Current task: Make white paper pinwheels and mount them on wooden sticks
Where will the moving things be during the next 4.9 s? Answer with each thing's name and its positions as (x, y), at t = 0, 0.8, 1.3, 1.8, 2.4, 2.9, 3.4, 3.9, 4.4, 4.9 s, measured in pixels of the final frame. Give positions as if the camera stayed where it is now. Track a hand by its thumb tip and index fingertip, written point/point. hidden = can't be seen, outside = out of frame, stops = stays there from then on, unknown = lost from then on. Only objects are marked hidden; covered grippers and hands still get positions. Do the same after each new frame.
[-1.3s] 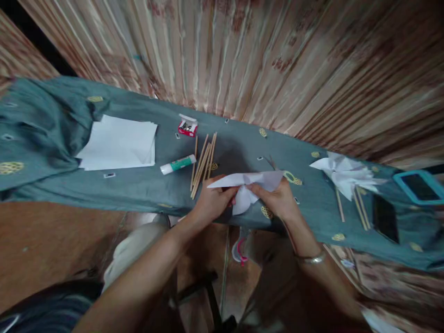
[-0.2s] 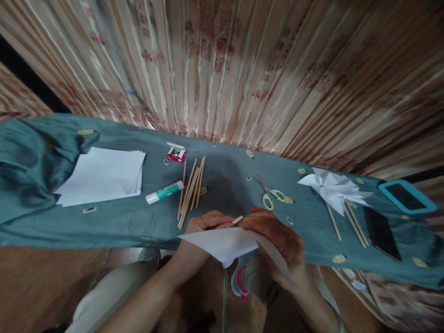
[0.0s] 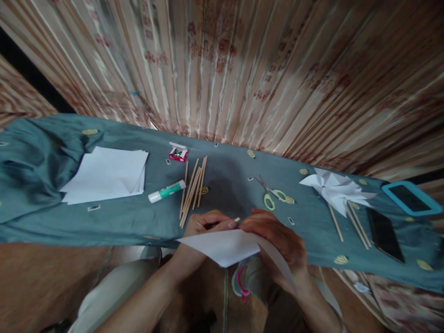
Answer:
white paper pinwheel: (232, 247) (232, 246) (232, 246) (232, 246) (233, 243) (233, 244) (234, 237) (232, 226) (231, 223) (225, 222)
left hand: (237, 225)/(235, 230) (236, 229)/(240, 225) (237, 236)/(242, 229) (237, 235)/(241, 228) (235, 233)/(239, 227) (234, 231)/(241, 227) (229, 231)/(238, 228) (233, 223)/(234, 230) (229, 222)/(231, 229) (227, 225)/(227, 233)
right hand: (253, 241)/(241, 231) (253, 242)/(241, 230) (253, 238)/(241, 228) (253, 239)/(240, 230) (253, 235)/(242, 231) (250, 239)/(239, 231) (243, 231)/(238, 232) (235, 224)/(235, 220) (232, 222)/(231, 215) (227, 225)/(227, 226)

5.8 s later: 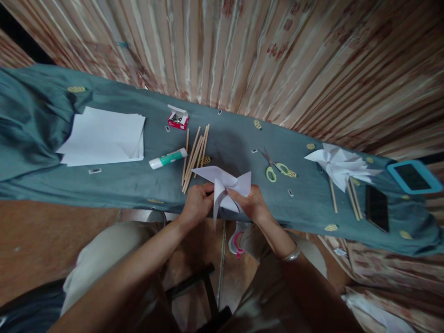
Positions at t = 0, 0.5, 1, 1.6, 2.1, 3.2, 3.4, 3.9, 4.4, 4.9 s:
white paper pinwheel: (225, 188) (225, 188) (226, 188) (226, 190) (226, 189) (227, 188) (228, 187) (230, 181) stops
left hand: (225, 192)/(225, 198) (225, 192)/(225, 199) (227, 192)/(224, 204) (222, 198)/(220, 210) (219, 201)/(222, 209) (224, 195)/(220, 208) (229, 194)/(218, 208) (229, 188)/(220, 205) (233, 191)/(222, 206) (234, 194)/(223, 206)
right hand: (227, 190)/(227, 194) (227, 190)/(227, 193) (230, 190)/(231, 193) (229, 192)/(229, 194) (229, 191)/(229, 196) (229, 191)/(227, 179) (234, 184)/(233, 174) (246, 173)/(242, 161) (237, 188)/(235, 180) (232, 186)/(233, 184)

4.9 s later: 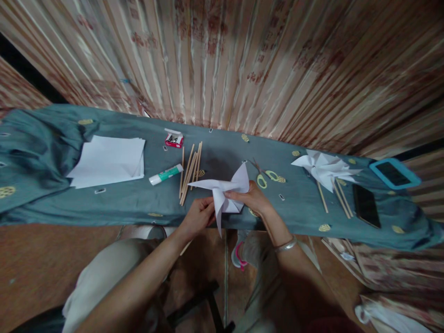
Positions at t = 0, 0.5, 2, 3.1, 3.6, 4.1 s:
white paper pinwheel: (224, 192) (223, 192) (228, 187) (226, 163) (223, 159) (235, 164)
wooden stick: (197, 232) (196, 234) (207, 226) (209, 200) (208, 197) (218, 206)
left hand: (227, 202)/(218, 214) (228, 202)/(225, 213) (230, 197)/(226, 210) (222, 186)/(220, 193) (221, 184)/(221, 187) (229, 195)/(225, 204)
right hand: (225, 195)/(227, 193) (223, 195)/(224, 194) (228, 189)/(227, 187) (245, 172)/(233, 166) (224, 197)/(224, 200) (262, 177)/(256, 159)

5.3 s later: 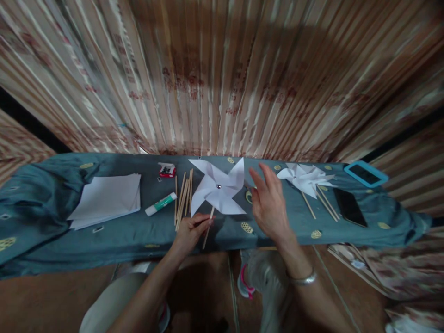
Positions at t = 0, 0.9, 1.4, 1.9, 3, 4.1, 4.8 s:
white paper pinwheel: (219, 186) (221, 184) (221, 186) (220, 186) (228, 196) (210, 172) (273, 162)
wooden stick: (211, 218) (208, 218) (207, 216) (207, 220) (209, 231) (223, 212) (277, 191)
left hand: (214, 221)/(216, 220) (212, 220)/(214, 219) (211, 220)/(213, 219) (211, 220)/(213, 220) (214, 227)/(217, 232) (228, 209)/(227, 208) (234, 213)/(228, 203)
right hand: (256, 190)/(249, 172) (238, 204)/(226, 204) (235, 205)/(221, 198) (258, 195)/(244, 196) (256, 186)/(238, 169) (224, 225)/(226, 221) (277, 208)/(275, 209)

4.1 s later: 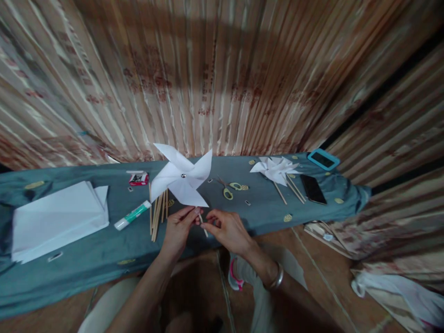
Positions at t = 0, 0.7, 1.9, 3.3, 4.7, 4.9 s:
white paper pinwheel: (183, 176) (245, 158) (266, 168) (258, 172) stops
wooden stick: (198, 213) (250, 186) (270, 187) (266, 193) stops
left hand: (202, 209)/(202, 209) (209, 212)/(205, 203) (208, 214)/(204, 206) (201, 218)/(198, 209) (68, 238)/(68, 228) (67, 240)/(73, 232)
right hand: (202, 226)/(204, 222) (252, 201)/(251, 202) (273, 194)/(272, 198) (270, 195)/(272, 199) (172, 205)/(172, 208) (175, 203)/(175, 207)

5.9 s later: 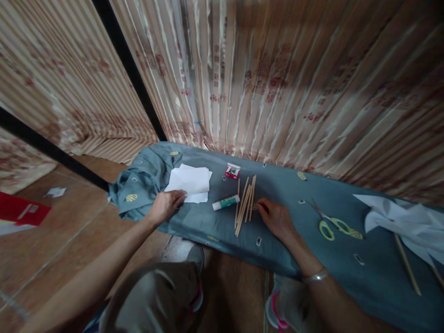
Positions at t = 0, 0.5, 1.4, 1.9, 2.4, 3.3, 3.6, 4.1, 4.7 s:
square white paper sheet: (188, 181) (185, 183) (185, 182) (185, 182) (218, 191) (291, 229) (290, 226) (295, 228) (304, 235)
left hand: (185, 197)/(187, 198) (186, 200)/(187, 203) (181, 196)/(185, 196) (182, 196)/(185, 196) (206, 205)/(211, 205) (268, 253)/(278, 248) (269, 253)/(277, 247) (259, 241)/(268, 241) (276, 260)/(282, 245)
right hand: (259, 206)/(254, 206) (246, 203)/(242, 200) (249, 198)/(244, 197) (253, 202)/(248, 200) (254, 206)/(261, 185) (301, 260)/(285, 250) (300, 256)/(284, 247) (308, 255)/(294, 245) (306, 262)/(289, 252)

